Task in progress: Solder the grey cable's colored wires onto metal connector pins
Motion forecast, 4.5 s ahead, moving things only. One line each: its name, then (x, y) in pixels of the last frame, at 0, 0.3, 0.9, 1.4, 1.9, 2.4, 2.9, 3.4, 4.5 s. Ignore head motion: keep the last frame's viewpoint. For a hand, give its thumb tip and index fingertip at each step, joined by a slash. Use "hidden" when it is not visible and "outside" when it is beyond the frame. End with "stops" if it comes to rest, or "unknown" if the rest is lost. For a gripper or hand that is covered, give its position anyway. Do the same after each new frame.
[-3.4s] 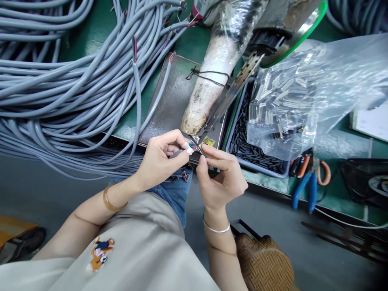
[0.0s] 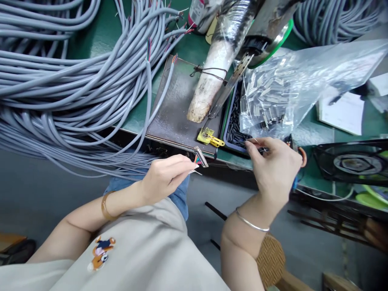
grey cable with metal connector: (194, 162) (192, 157) (192, 152) (193, 154) (197, 158) (196, 153) (194, 142) (197, 129) (196, 134)
small black sleeve: hidden (236, 135) (208, 154) (198, 158) hidden hidden hidden hidden hidden
thin solder wire: hidden hidden hidden (223, 130) (220, 130) (222, 130) (218, 124) hidden hidden
left hand: (190, 169)/(198, 171) (192, 158)/(192, 163) (192, 156)/(192, 160) (191, 159)/(194, 158) (196, 167)/(202, 167) (193, 158)/(194, 165) (193, 145)/(190, 149) (194, 136)/(192, 141) (199, 143)/(192, 145)
right hand: (246, 139)/(246, 145) (235, 133)/(237, 138) (212, 154)/(208, 158) (201, 158)/(198, 160) (206, 155)/(201, 148) (217, 156)/(213, 147) (204, 149)/(204, 149) (205, 143)/(208, 146) (204, 145)/(207, 147)

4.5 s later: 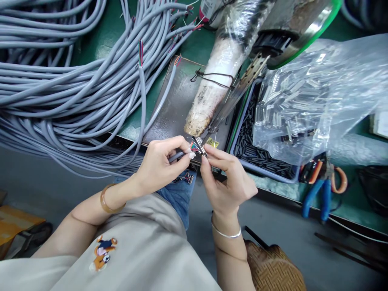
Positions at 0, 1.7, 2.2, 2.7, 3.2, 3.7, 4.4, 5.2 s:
grey cable with metal connector: (189, 151) (176, 196) (155, 197) hidden hidden hidden hidden hidden
grey cable with colored wires: (142, 70) (142, 70) (150, 80) (181, 169) (190, 172) (189, 169) (185, 168) (178, 173)
thin solder wire: hidden hidden (275, 191) hidden hidden hidden (214, 147) (224, 156)
left hand: (195, 158)/(187, 160) (178, 194)/(182, 191) (151, 82)/(145, 61) (189, 177)/(188, 170) (200, 188)/(189, 174) (194, 179)/(188, 171) (192, 176)/(189, 172) (183, 169)/(182, 183)

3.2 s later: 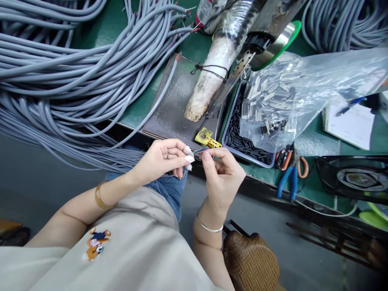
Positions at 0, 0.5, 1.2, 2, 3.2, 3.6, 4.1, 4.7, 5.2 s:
grey cable with colored wires: (189, 154) (187, 153) (184, 152) (178, 155) (184, 159) (182, 158) (184, 162) (184, 166) (183, 173)
thin solder wire: hidden hidden (210, 132) (219, 138) (216, 134) (211, 132) (212, 132) (213, 136) (213, 147)
left hand: (200, 163)/(188, 156) (194, 158)/(187, 154) (192, 157)/(188, 154) (185, 148)/(182, 165) (193, 165)/(189, 167) (191, 154)/(185, 166) (195, 162)/(185, 171) (192, 169)/(188, 175) (187, 178)/(190, 177)
right hand: (203, 153)/(200, 158) (205, 152)/(200, 153) (199, 153)/(196, 153) (220, 156)/(212, 157) (196, 158)/(192, 161) (192, 156)/(188, 159) (191, 155)/(186, 157) (194, 164)/(189, 160) (197, 176)/(190, 172)

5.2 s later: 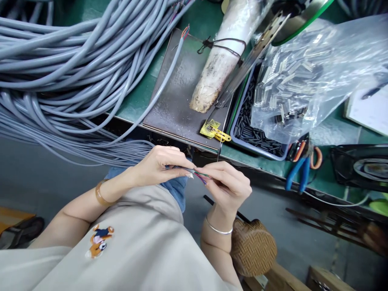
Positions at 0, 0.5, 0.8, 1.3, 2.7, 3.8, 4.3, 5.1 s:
grey cable with colored wires: (188, 169) (189, 170) (189, 162) (189, 160) (191, 160) (183, 156) (180, 153) (182, 153)
thin solder wire: (221, 141) (220, 141) (217, 132) (217, 130) (219, 129) stops
left hand: (192, 175)/(195, 173) (194, 176)/(195, 177) (202, 164)/(191, 172) (205, 161)/(191, 169) (202, 165)/(192, 171) (193, 158)/(192, 161) (189, 155)/(184, 163) (195, 153)/(185, 160)
right hand: (203, 172)/(196, 169) (199, 171)/(194, 169) (200, 160)/(197, 162) (198, 157)/(197, 159) (198, 157)/(197, 162) (196, 155)/(194, 158) (211, 153)/(202, 149) (196, 156)/(195, 156)

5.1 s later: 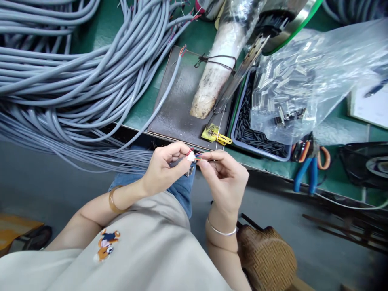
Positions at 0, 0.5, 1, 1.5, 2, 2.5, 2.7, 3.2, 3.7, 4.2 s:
grey cable with colored wires: (186, 157) (181, 153) (167, 153) (165, 154) (173, 155) (173, 155) (197, 183) (176, 150) (166, 148) (178, 152)
thin solder wire: (219, 132) (217, 135) (219, 133) (207, 137) (218, 138) (229, 141) (254, 138) (256, 78) hidden hidden
left hand: (198, 156)/(189, 163) (193, 152)/(185, 159) (174, 150)/(162, 155) (171, 151)/(162, 154) (184, 155)/(177, 160) (183, 156)/(178, 163) (200, 183)/(202, 192) (187, 152)/(177, 154) (175, 150)/(166, 150) (188, 157)/(180, 157)
right hand: (199, 159)/(198, 159) (194, 160)/(192, 163) (215, 161)/(207, 152) (170, 163)/(168, 160) (195, 165)/(194, 156) (216, 171)/(214, 164) (251, 169)/(254, 154) (287, 117)/(285, 116) (287, 93)/(281, 111) (308, 123)/(306, 126)

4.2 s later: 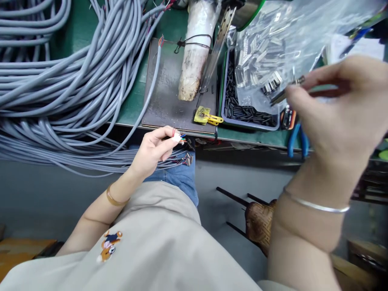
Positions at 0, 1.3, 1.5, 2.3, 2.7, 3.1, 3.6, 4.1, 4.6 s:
grey cable with colored wires: (173, 137) (185, 130) (186, 128) (186, 120) stops
metal pin connector: (287, 91) (201, 128) (201, 126) (200, 117) (200, 116) (200, 116) (201, 112) stops
left hand: (184, 140)/(177, 142) (195, 128)/(192, 134) (197, 128)/(192, 134) (193, 120)/(191, 125) (192, 120)/(190, 125) (194, 119)/(191, 125) (196, 117)/(191, 123) (193, 118)/(189, 123) (193, 118)/(188, 124)
right hand: (286, 88)/(285, 91) (204, 135)/(206, 136) (204, 133)/(205, 132) (203, 130)/(206, 130) (203, 130)/(207, 130) (203, 130)/(206, 129) (203, 125)/(206, 126) stops

